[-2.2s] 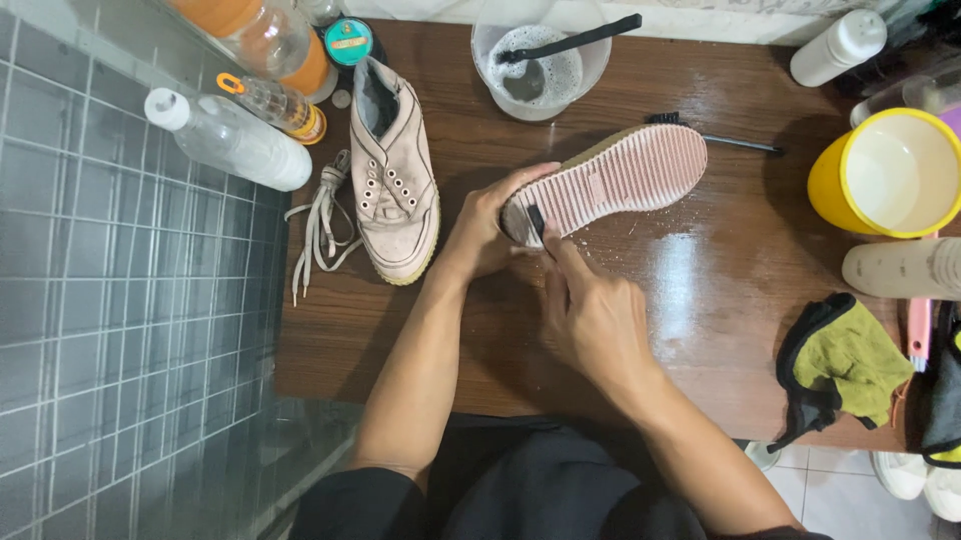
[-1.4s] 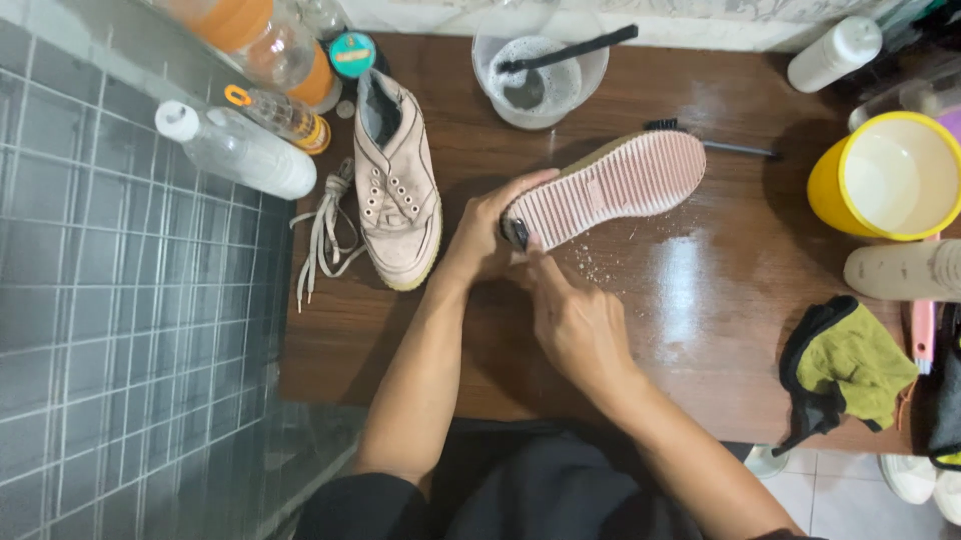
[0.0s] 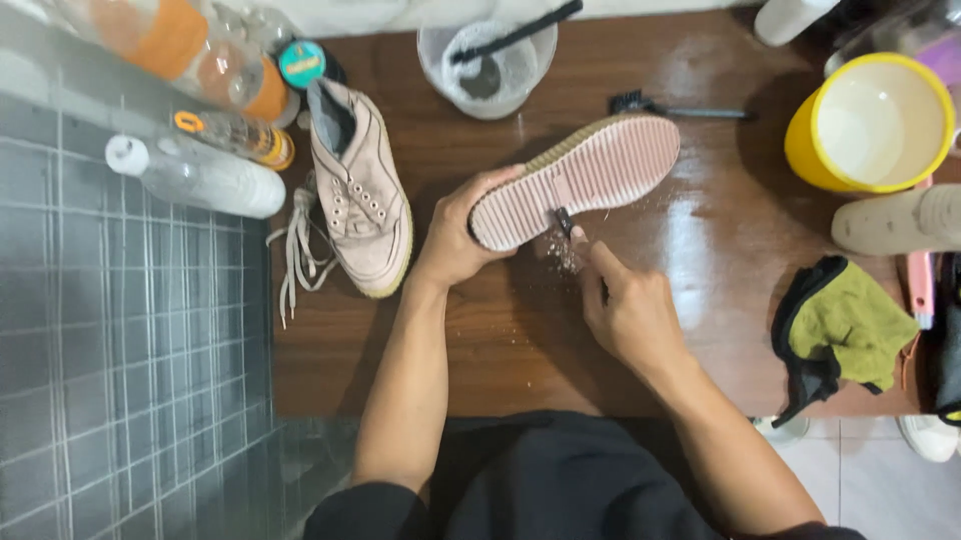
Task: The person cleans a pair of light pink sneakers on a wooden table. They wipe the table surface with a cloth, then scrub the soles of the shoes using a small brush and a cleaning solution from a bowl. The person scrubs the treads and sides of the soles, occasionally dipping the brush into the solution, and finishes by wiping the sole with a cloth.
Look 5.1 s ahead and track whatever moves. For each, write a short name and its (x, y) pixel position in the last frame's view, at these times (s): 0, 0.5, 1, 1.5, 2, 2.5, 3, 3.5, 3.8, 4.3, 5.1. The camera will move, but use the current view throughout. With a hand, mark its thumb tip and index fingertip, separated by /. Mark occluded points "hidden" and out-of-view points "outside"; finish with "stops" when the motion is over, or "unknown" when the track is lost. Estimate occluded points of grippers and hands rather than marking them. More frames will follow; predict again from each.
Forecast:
small black scrubbing brush: (572, 237) (575, 230) (564, 219) (564, 196) (574, 171) (587, 164) (606, 178) (613, 219) (600, 167) (602, 153) (620, 107)
right hand: (589, 262)/(577, 260) (588, 258)/(579, 259) (581, 246)/(569, 241) (578, 225)/(565, 222) (582, 209)/(573, 202) (601, 204)/(589, 206) (615, 211)/(605, 210) (624, 241)/(623, 246) (605, 201)/(595, 201) (613, 199)/(603, 192) (628, 150)/(619, 99)

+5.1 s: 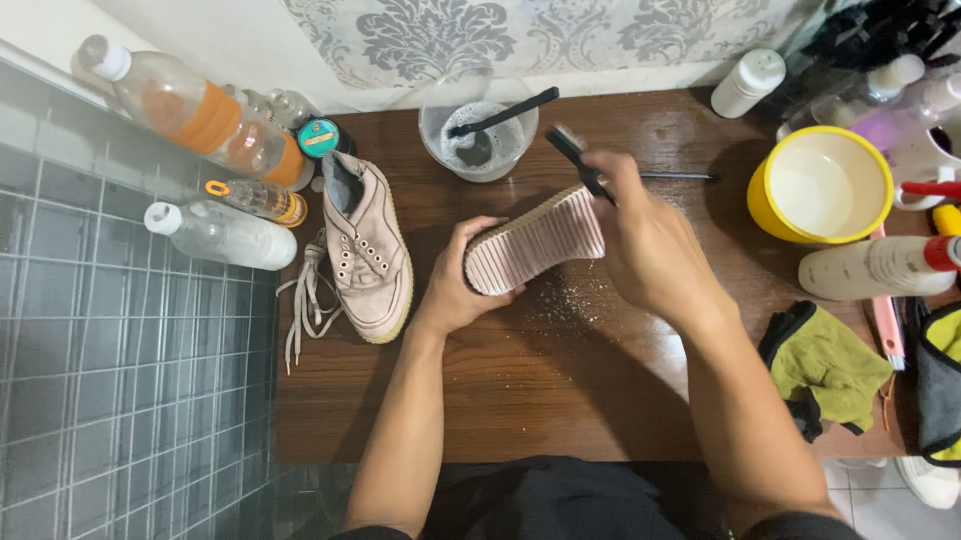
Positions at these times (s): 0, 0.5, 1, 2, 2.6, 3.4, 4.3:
small black scrubbing brush: (590, 175) (472, 138) (557, 140) (620, 258) (629, 253) (627, 203) (641, 270)
left hand: (520, 299)/(494, 223) (514, 269)/(478, 218) (523, 280)/(479, 207) (518, 278)/(494, 222) stops
right hand: (599, 211)/(589, 169) (505, 144)/(508, 141) (585, 174)/(556, 131) (632, 287)/(614, 274) (641, 281)/(626, 266) (627, 238)/(617, 227) (652, 295)/(642, 289)

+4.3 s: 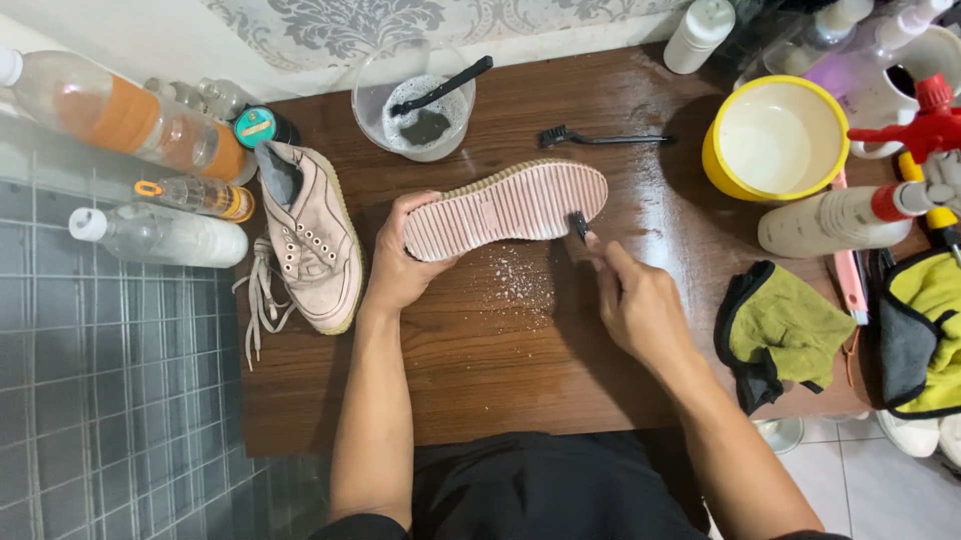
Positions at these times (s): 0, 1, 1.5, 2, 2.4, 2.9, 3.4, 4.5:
small black scrubbing brush: (587, 240) (586, 191) (608, 183) (649, 192) (647, 255) (645, 242) (649, 221) (597, 218)
right hand: (600, 265)/(590, 260) (596, 229)/(585, 222) (604, 210)/(593, 192) (619, 222)/(604, 194) (624, 263)/(610, 251) (610, 258)/(596, 244) (619, 246)/(606, 225) (622, 250)/(612, 230)

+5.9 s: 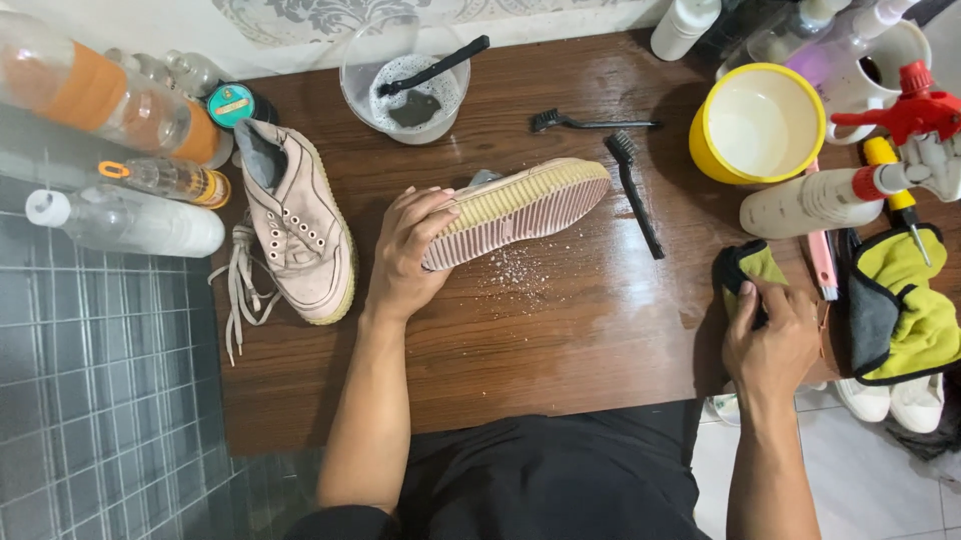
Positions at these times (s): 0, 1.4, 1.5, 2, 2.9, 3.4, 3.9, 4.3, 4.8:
light pink sneaker: (515, 208) (501, 192) (499, 192) stops
green cloth with black trim: (751, 276) (575, 241) (597, 197) (445, 262) (581, 203) (528, 181) (531, 160) (582, 168) (519, 216)
left hand: (470, 244)/(450, 212) (457, 239)/(430, 186) (458, 240)/(430, 184) (439, 237)/(428, 180) (457, 242)/(425, 183) stops
right hand: (751, 288)/(752, 279) (567, 260)/(569, 230) (585, 220)/(590, 179) (447, 305)/(423, 270) (571, 234)/(570, 197) (548, 208)/(537, 160) (530, 208)/(517, 163) (578, 182)/(574, 141) (541, 244)/(522, 198)

